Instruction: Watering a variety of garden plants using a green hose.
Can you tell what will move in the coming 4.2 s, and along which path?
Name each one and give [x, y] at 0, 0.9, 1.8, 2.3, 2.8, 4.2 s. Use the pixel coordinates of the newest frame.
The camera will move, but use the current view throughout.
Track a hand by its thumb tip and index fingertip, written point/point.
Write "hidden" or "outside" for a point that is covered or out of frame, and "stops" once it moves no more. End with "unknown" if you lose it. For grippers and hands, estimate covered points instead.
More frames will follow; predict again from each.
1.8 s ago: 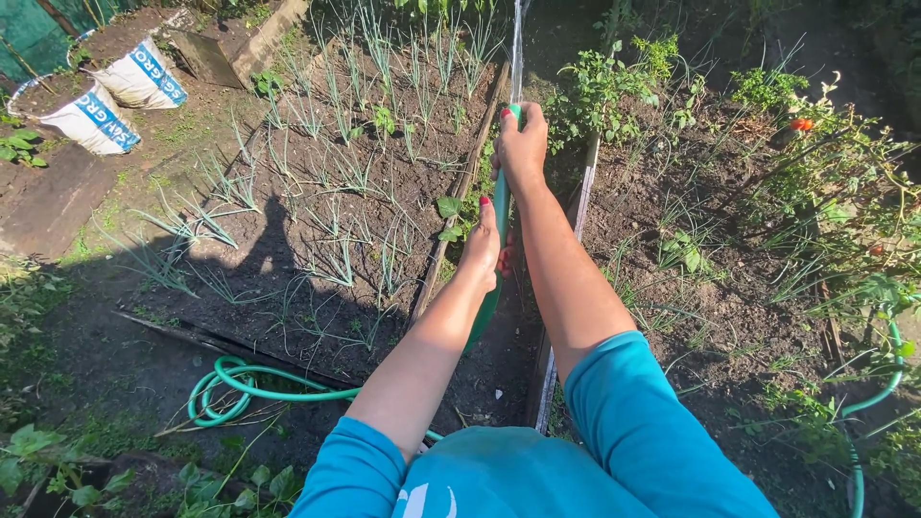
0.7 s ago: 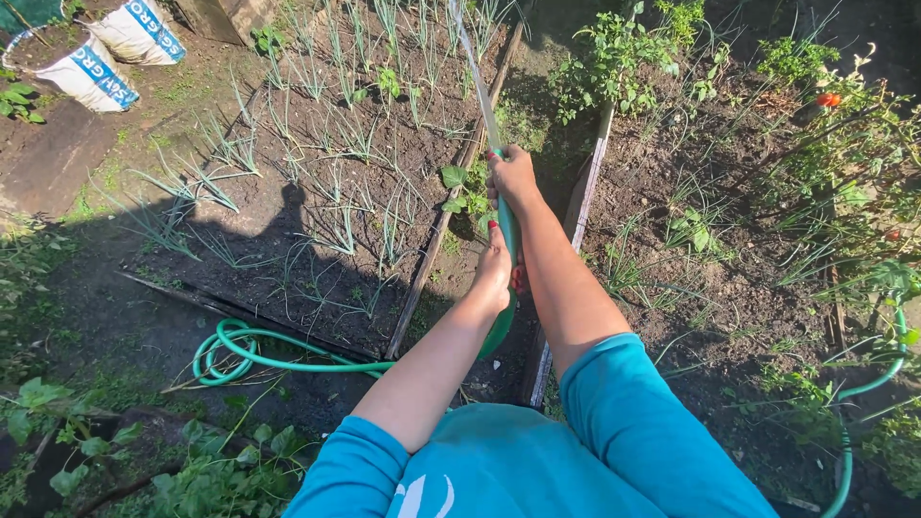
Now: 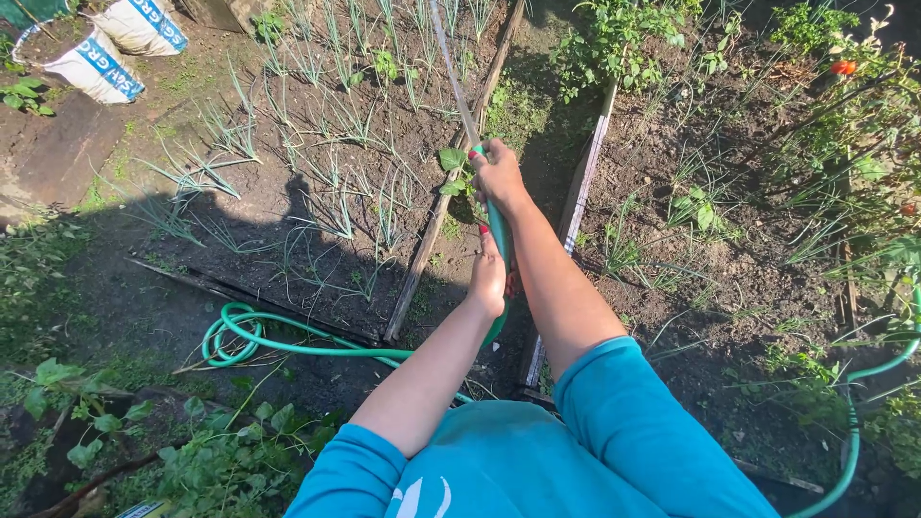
green garden hose: [495, 224] [567, 280] [598, 316] [612, 277] [618, 275] [677, 397]
left hand: [485, 231]/[513, 243] [550, 277]/[569, 312] [586, 312]/[600, 344] [591, 277]/[608, 314] [596, 275]/[617, 305] [667, 383]/[656, 428]
right hand: [474, 152]/[476, 150] [576, 202]/[578, 201] [615, 245]/[616, 244] [656, 183]/[657, 182] [668, 180]/[675, 173] [735, 344]/[736, 346]

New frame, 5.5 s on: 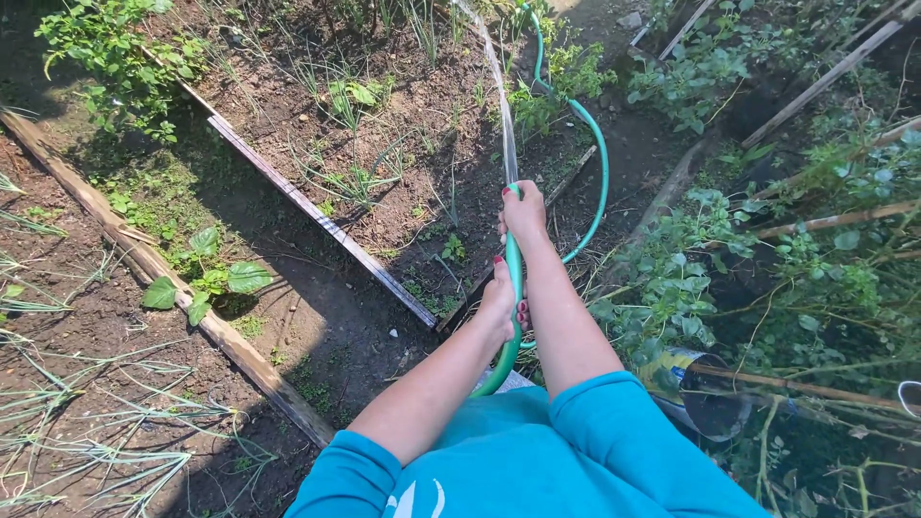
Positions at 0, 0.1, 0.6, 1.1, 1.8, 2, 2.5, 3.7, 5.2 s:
green garden hose: [514, 262] [513, 262] [487, 272] [463, 277] [406, 266] [408, 261] [458, 231] [441, 253] [387, 318]
left hand: [496, 259]/[522, 293] [497, 260]/[524, 294] [470, 271]/[496, 299] [448, 276]/[475, 301] [389, 266]/[421, 277] [390, 262]/[422, 268] [441, 225]/[468, 252] [423, 247]/[450, 269] [365, 313]/[396, 329]
right hand: [507, 190]/[509, 190] [501, 191]/[503, 189] [463, 216]/[463, 217] [424, 227]/[427, 227] [364, 223]/[367, 223] [366, 215]/[372, 213] [439, 166]/[444, 165] [424, 201]/[426, 206] [362, 273]/[363, 275]

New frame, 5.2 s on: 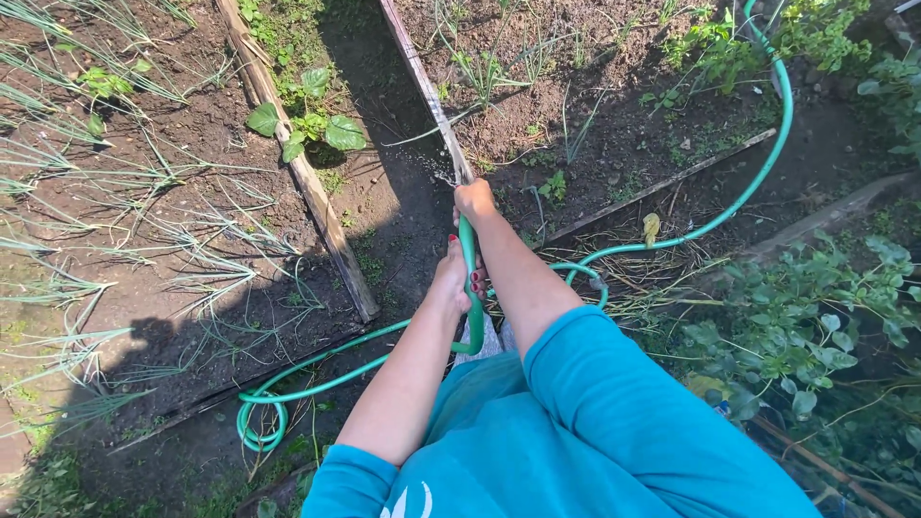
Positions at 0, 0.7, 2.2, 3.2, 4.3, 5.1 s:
green garden hose: [468, 245] [509, 258] [641, 246] [565, 254] [294, 215] [199, 254]
left hand: [450, 234]/[475, 264] [499, 245]/[517, 277] [633, 228]/[632, 273] [560, 238]/[561, 273] [288, 232]/[327, 209] [210, 268]/[248, 234]
right hand: [459, 188]/[458, 189] [513, 213]/[508, 218] [695, 177]/[695, 176] [590, 216]/[586, 221] [172, 145]/[168, 131] [5, 245]/outside

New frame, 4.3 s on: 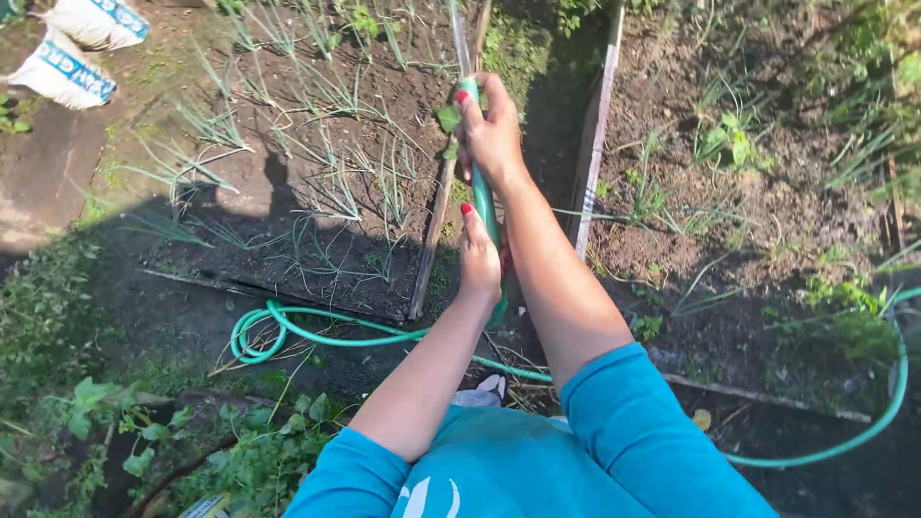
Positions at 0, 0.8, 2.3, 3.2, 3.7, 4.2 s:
green garden hose: [484, 201] [411, 181] [338, 239] [299, 257] [286, 263] [268, 272]
left hand: [465, 210]/[498, 214] [400, 194]/[438, 191] [342, 244]/[374, 215] [289, 267]/[307, 228] [276, 274]/[307, 245] [259, 281]/[303, 262]
right hand: [460, 100]/[464, 89] [327, 87]/[328, 70] [192, 206]/[180, 190] [130, 197]/[128, 171] [118, 205]/[113, 182] [99, 215]/[86, 192]

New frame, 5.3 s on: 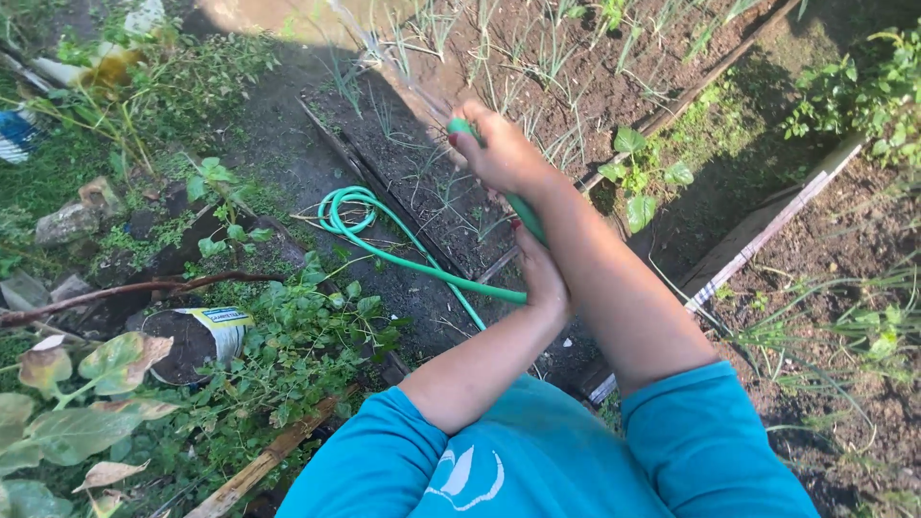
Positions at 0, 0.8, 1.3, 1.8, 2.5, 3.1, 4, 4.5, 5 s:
green garden hose: [525, 216] [715, 425] outside outside outside outside outside outside outside
left hand: [521, 222]/[553, 213] [691, 421]/[715, 448] outside outside outside outside outside outside outside
right hand: [449, 132]/[454, 127] [753, 330]/[760, 319] outside outside outside outside outside outside unknown

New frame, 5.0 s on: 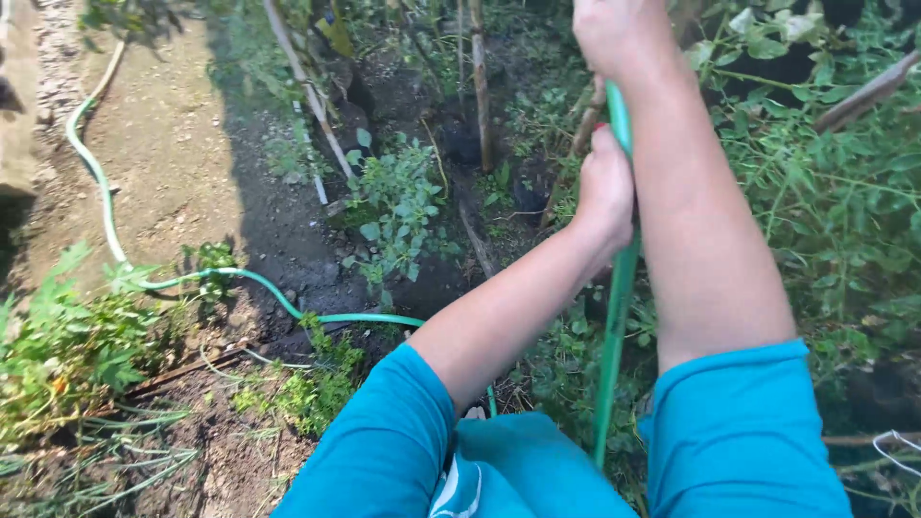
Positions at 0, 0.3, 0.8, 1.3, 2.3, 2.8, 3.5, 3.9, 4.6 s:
green garden hose: [623, 266] [581, 139] [497, 69] [414, 41] [225, 68] [116, 31] outside outside outside
left hand: [600, 129]/[647, 142] [557, 137]/[589, 171] [483, 73]/[514, 103] [397, 46]/[434, 69] [194, 61]/[213, 88] [112, 41]/[139, 71] outside/[145, 6] outside outside/[53, 12]
right hand: [579, 8]/[587, 23] outside outside outside outside/[245, 15] outside outside outside outside

